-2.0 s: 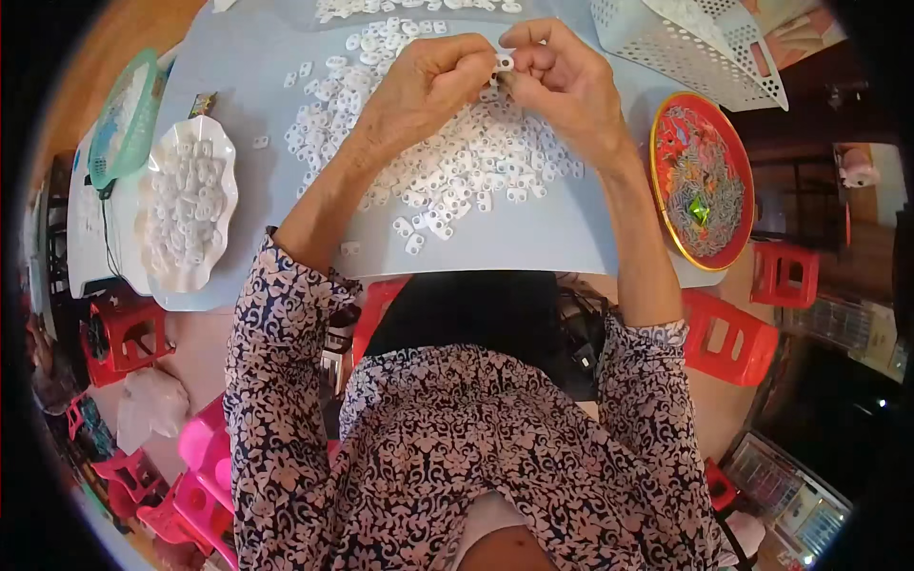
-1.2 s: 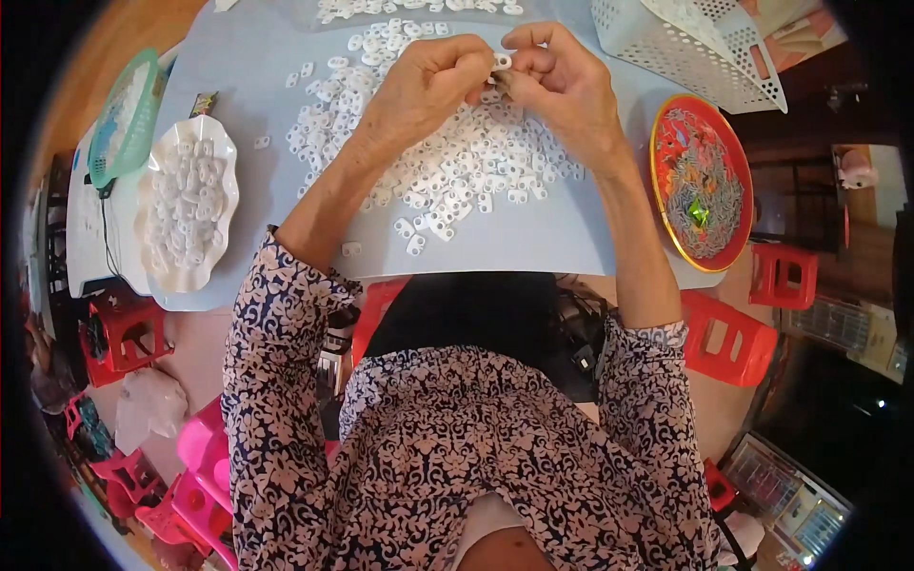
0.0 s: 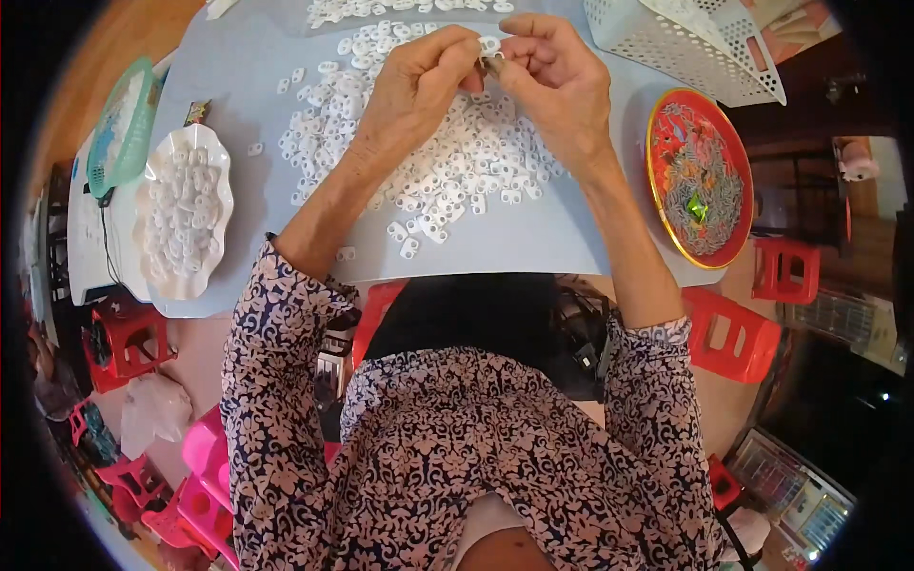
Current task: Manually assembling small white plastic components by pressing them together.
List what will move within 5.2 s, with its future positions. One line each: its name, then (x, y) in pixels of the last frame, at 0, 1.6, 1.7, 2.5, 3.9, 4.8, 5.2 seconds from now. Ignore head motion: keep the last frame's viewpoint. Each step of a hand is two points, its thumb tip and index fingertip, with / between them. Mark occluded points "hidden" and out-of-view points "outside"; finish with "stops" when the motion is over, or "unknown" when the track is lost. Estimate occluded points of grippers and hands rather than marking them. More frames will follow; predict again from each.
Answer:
white plastic clip assembly: (490, 46) (488, 50) (487, 48) (488, 72) (494, 74) (504, 52) (209, 76)
left hand: (475, 46)/(486, 67) (471, 54)/(470, 80) (470, 51)/(470, 79) (466, 65)/(460, 88) (475, 69)/(467, 96) (470, 54)/(474, 71) (231, 72)/(256, 69)
right hand: (499, 68)/(506, 26) (497, 66)/(503, 40) (498, 64)/(503, 39) (479, 93)/(485, 60) (484, 92)/(493, 69) (536, 42)/(524, 40) (527, 51)/(519, 47)

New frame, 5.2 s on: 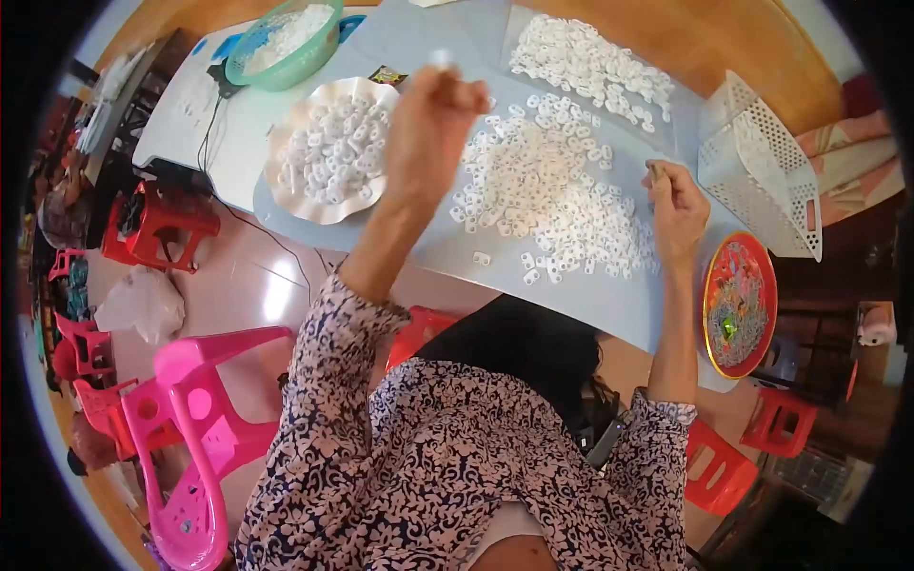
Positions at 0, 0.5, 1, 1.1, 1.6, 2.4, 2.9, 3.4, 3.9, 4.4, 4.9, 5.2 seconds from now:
left hand: (460, 71)/(481, 82) (371, 99)/(381, 124) (570, 84)/(581, 107) (574, 93)/(585, 119) (592, 121)/(591, 140) (601, 156)/(602, 165) (604, 159)/(604, 169) (599, 143)/(602, 155) (602, 151)/(604, 161) (604, 155)/(605, 167) stops
right hand: (653, 169)/(647, 164) (643, 173)/(638, 168) (611, 171)/(613, 161) (609, 170)/(612, 160) (608, 165)/(609, 159) (616, 161)/(614, 160) (621, 161)/(616, 163) (679, 176)/(678, 180) (676, 189)/(675, 185) (672, 191)/(670, 185) (675, 183)/(673, 178) (671, 192)/(671, 188)

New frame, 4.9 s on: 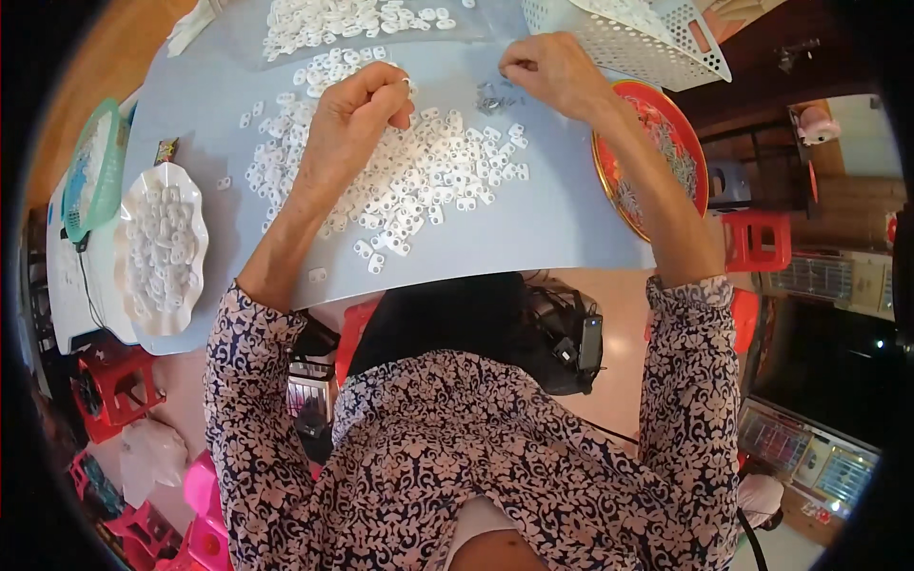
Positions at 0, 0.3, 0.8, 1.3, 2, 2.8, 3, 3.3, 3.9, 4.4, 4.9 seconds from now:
small white plastic piece: (408, 84) (409, 85) (413, 86) (417, 84) (407, 83) (416, 87) (419, 87) (418, 83) (417, 77) (416, 75) (453, 50)
left hand: (402, 86)/(413, 98) (400, 86)/(411, 96) (404, 88)/(413, 99) (402, 88)/(413, 99) (397, 82)/(406, 95) (407, 89)/(417, 101) (406, 89)/(416, 102) (413, 95)/(420, 102) (411, 89)/(422, 100) (403, 78)/(423, 87) (366, 56)/(371, 59)
right hand: (515, 64)/(512, 59) (516, 76)/(515, 72) (532, 85)/(528, 82) (522, 84)/(526, 82) (434, 73)/(426, 67) (429, 80)/(424, 62) (431, 78)/(423, 80) (429, 72)/(425, 85) (429, 75)/(428, 81) (423, 74)/(423, 78) (458, 51)/(452, 49)

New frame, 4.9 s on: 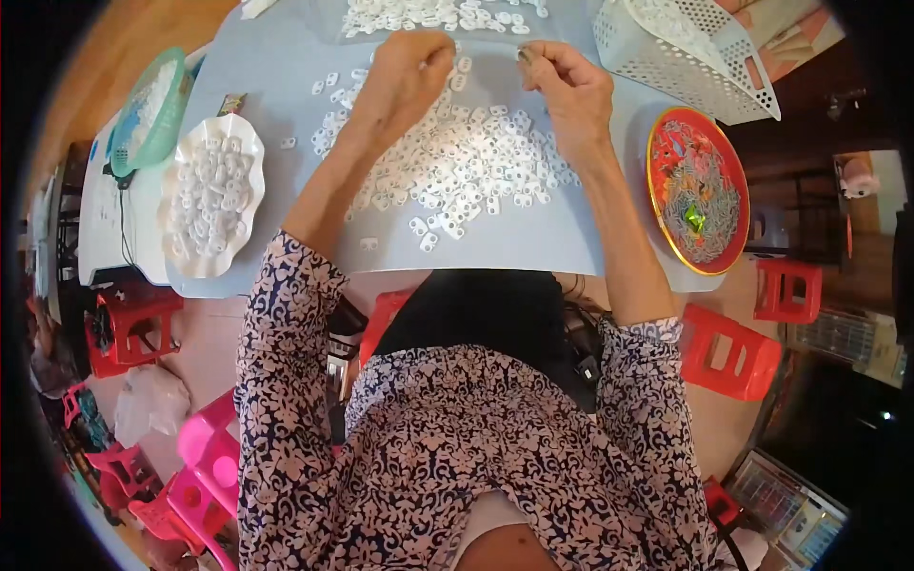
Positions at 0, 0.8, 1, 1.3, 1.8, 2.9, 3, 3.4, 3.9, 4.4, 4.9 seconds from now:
small white plastic piece: (523, 54) (519, 61) (505, 67) (514, 64) (503, 68) (493, 79) (494, 80) (499, 77) (495, 71) (497, 79) (501, 80)
left hand: (440, 47)/(443, 50) (482, 63)/(484, 61) (490, 60)/(490, 50) (498, 66)/(496, 71) (474, 55)/(491, 74) (473, 54)/(482, 82) (474, 55)/(483, 82) (483, 65)/(484, 88) (477, 57)/(477, 87) (480, 61)/(473, 90) (482, 68)/(475, 90)
right hand: (527, 56)/(521, 53) (524, 61)/(512, 58) (517, 61)/(504, 61) (521, 60)/(506, 61) (517, 68)/(510, 58) (505, 81)/(501, 58) (506, 81)/(501, 58) (507, 81)/(501, 57) (500, 82)/(501, 49) (495, 91)/(491, 59) (488, 90)/(496, 70)

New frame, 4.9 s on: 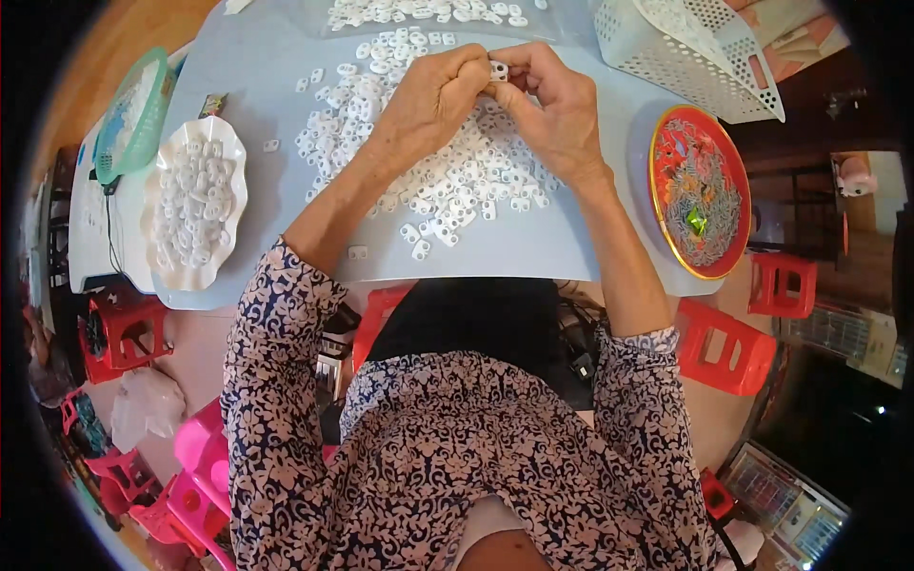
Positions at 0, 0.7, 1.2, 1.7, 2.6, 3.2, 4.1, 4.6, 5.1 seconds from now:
left hand: (478, 62)/(470, 86) (482, 68)/(474, 89) (485, 68)/(476, 96) (481, 62)/(474, 86) (384, 12)/(413, 24) (422, 16)/(440, 38) (457, 41)/(462, 67) (460, 40)/(461, 69) (448, 36)/(452, 59)
right hand: (485, 86)/(493, 64) (488, 88)/(503, 70) (489, 89)/(502, 77) (501, 75)/(492, 64) (601, 25)/(600, 14) (509, 63)/(504, 54) (567, 84)/(569, 81) (594, 100)/(596, 98) (609, 107)/(607, 107)

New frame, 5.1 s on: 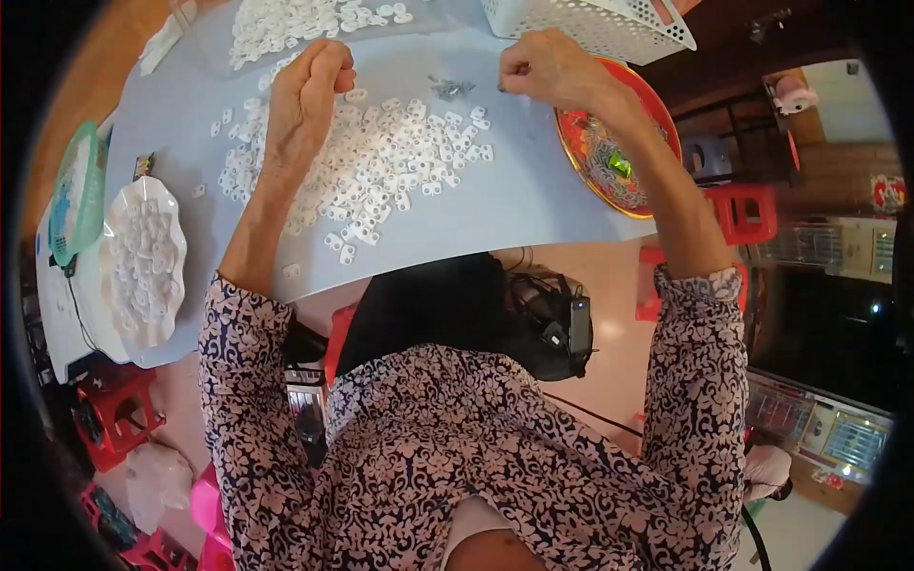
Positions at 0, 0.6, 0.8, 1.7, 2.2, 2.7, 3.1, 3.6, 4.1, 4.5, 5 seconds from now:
left hand: (335, 51)/(345, 71) (342, 52)/(350, 75) (343, 53)/(351, 76) (376, 93)/(382, 85) (388, 73)/(392, 87) (390, 65)/(401, 79) (391, 107)/(391, 100) (396, 94)/(398, 96) (400, 76)/(410, 80) (398, 80)/(404, 85) (397, 83)/(404, 89)
right hand: (509, 79)/(509, 79) (528, 155)/(536, 154) (525, 153)/(535, 157) (418, 81)/(410, 69) (412, 90)/(403, 77) (411, 74)/(405, 65) (415, 73)/(411, 71) (424, 67)/(418, 64) (416, 69)/(409, 70) (423, 66)/(415, 69) (416, 73)/(412, 76)

